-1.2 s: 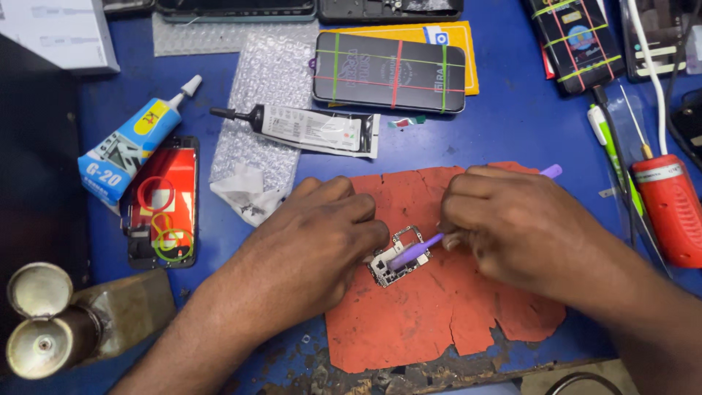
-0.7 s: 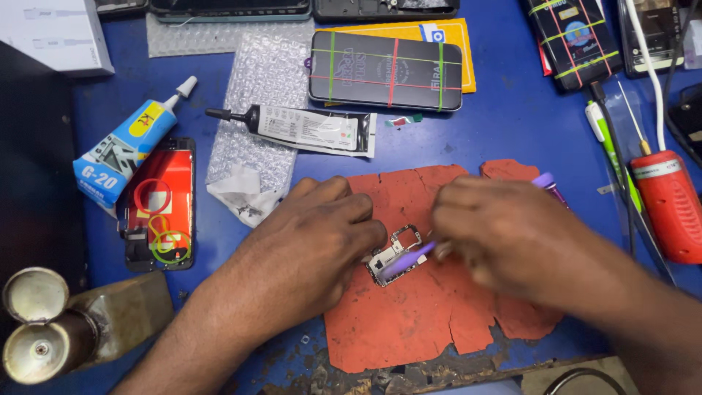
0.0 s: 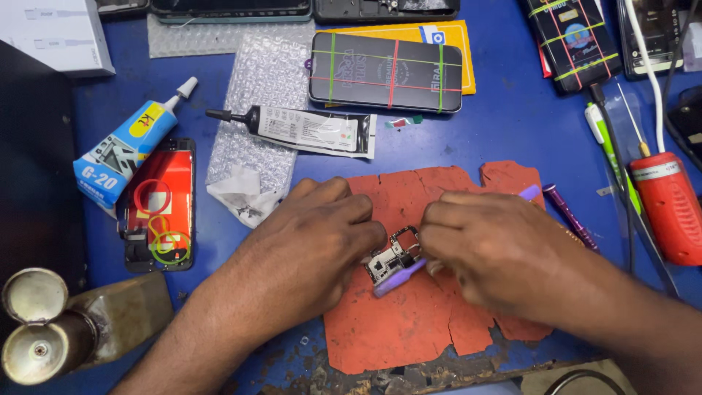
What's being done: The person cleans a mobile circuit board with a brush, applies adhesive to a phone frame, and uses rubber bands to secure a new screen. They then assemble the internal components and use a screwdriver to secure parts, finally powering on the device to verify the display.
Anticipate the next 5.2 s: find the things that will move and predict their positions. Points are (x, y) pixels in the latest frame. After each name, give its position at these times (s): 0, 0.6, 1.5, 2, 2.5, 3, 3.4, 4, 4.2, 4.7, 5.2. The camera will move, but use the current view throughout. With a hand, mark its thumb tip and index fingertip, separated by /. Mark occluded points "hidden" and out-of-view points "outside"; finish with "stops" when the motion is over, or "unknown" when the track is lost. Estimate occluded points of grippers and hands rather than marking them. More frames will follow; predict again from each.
purple toothbrush: (411, 270) (426, 259) (426, 241) (419, 250) (412, 264) (415, 263) (422, 261) (422, 245) (411, 261) (402, 264) (408, 255)
right hand: (455, 260)/(448, 251) (467, 246)/(464, 235) (454, 243)/(454, 231) (456, 243)/(453, 235) (454, 251)/(454, 242) (460, 253)/(454, 242) (462, 252)/(455, 243) (458, 244)/(452, 234) (454, 244)/(447, 236) (446, 248)/(443, 243) (446, 249)/(440, 241)

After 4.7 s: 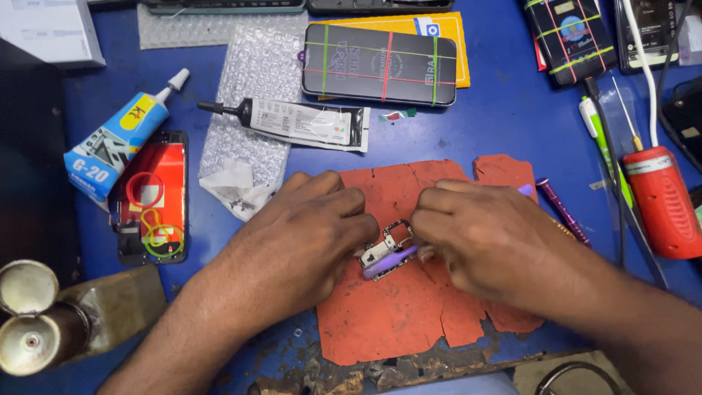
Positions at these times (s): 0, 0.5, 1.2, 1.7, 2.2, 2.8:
purple toothbrush: (400, 257) (406, 247) (412, 249) (417, 254) (414, 262) (416, 241)
right hand: (445, 240)/(442, 235) (444, 242)/(439, 234) (453, 259)/(438, 245) (455, 257)/(443, 245) (464, 247)/(455, 235) (454, 238)/(450, 229)

